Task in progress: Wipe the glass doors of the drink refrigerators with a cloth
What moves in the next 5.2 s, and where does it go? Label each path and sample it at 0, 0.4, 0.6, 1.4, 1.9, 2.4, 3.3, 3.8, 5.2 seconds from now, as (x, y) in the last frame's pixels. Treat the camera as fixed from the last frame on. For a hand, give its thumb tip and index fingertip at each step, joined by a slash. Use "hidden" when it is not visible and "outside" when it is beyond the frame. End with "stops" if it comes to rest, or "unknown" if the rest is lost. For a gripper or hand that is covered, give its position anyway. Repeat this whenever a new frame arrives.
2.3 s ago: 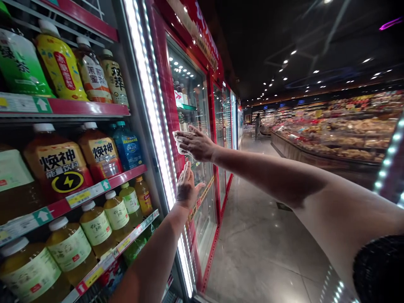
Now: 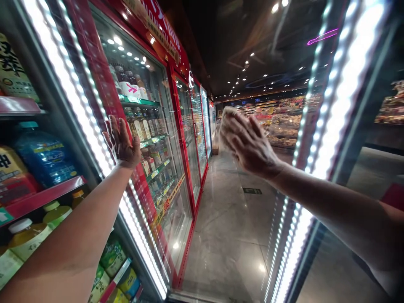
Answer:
beige cleaning cloth: (232, 128) (267, 122) (271, 142) (325, 115) (301, 99) (281, 90) (248, 76) (222, 91) (153, 120)
left hand: (139, 137)/(126, 123) (139, 137)/(127, 123) (139, 137)/(124, 122) (138, 137)/(126, 121) (139, 138)/(123, 119) (139, 137)/(127, 119) (138, 137)/(125, 119) (137, 137)/(126, 119) (148, 149)/(126, 124)
right hand: (229, 148)/(216, 130) (257, 144)/(254, 120) (266, 156)/(261, 135) (307, 128)/(317, 92) (284, 116)/(283, 89) unknown

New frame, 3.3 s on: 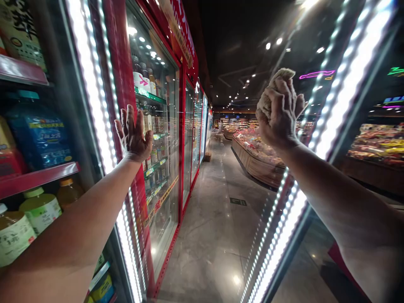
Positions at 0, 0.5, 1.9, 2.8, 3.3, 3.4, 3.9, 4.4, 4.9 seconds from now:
beige cleaning cloth: (276, 93) (249, 102) (174, 117) (130, 107) (115, 87) (114, 68) (114, 75) (134, 87) (169, 90)
left hand: (152, 131)/(142, 110) (151, 130)/(143, 110) (160, 145)/(141, 115) (155, 141)/(125, 119) (158, 143)/(118, 120) (158, 143)/(119, 119) (152, 139)/(136, 119) (151, 138)/(133, 117) (150, 138)/(134, 117)
right hand: (254, 117)/(258, 96) (233, 125)/(234, 105) (173, 128)/(164, 119) (132, 119)/(115, 108) (110, 105)/(100, 94) (105, 89)/(98, 76) (106, 84)/(97, 73) (135, 96)/(125, 90) (175, 106)/(163, 96)

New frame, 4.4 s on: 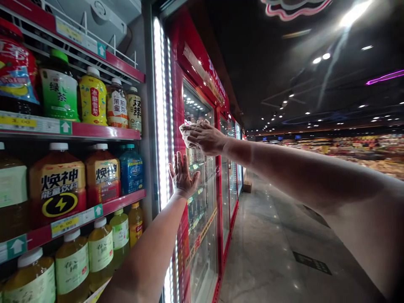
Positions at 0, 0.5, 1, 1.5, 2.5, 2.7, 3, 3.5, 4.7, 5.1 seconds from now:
beige cleaning cloth: (189, 134) (217, 133) (252, 121) (293, 122) (394, 140) outside outside outside (313, 84) (277, 94)
left hand: (199, 171)/(186, 154) (199, 171)/(186, 154) (198, 171)/(184, 154) (196, 171)/(183, 154) (207, 160)/(188, 149) (207, 160)/(188, 148) (206, 161)/(188, 149) (206, 161)/(189, 150) (208, 162)/(204, 148) (209, 164)/(204, 149)
right hand: (190, 140)/(183, 136) (222, 144)/(211, 138) (252, 140)/(239, 130) (291, 143)/(276, 127) outside/(382, 137) outside outside outside (303, 101)/(292, 89) (271, 105)/(264, 94)

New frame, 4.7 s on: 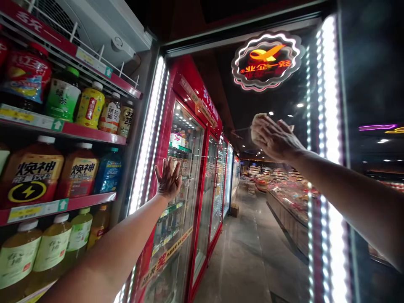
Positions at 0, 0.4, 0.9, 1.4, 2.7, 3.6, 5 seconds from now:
beige cleaning cloth: (260, 128) (239, 129) (223, 130) (215, 127) (169, 129) (176, 109) (186, 123)
left hand: (180, 175)/(179, 162) (181, 177)/(180, 163) (178, 181)/(179, 166) (179, 180)/(180, 166) (179, 182)/(179, 166) (179, 182)/(178, 166) (179, 145)/(173, 131)
right hand: (254, 138)/(249, 128) (234, 137)/(231, 127) (217, 138)/(215, 128) (205, 132)/(205, 122) (162, 138)/(160, 129) (167, 113)/(168, 105) (185, 129)/(181, 121)

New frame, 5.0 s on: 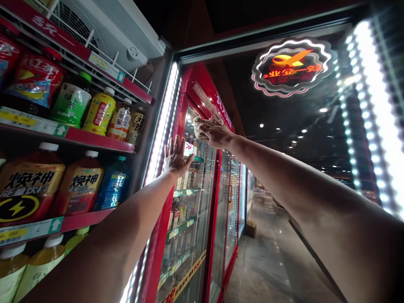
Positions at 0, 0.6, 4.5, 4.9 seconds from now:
beige cleaning cloth: (201, 128) (240, 118) hidden (296, 107)
right hand: (200, 135)/(195, 126) (233, 133)/(227, 121) unknown

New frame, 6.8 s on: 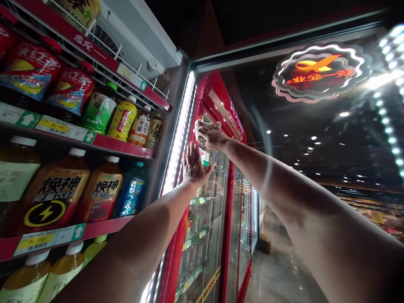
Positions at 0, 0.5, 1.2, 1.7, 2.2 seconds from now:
beige cleaning cloth: (201, 130) (197, 119) (237, 103) (275, 94) (326, 90)
right hand: (198, 137)/(194, 132) (192, 125)/(189, 121) (232, 106)/(231, 98) (271, 100)/(268, 93) (315, 93)/(310, 90)

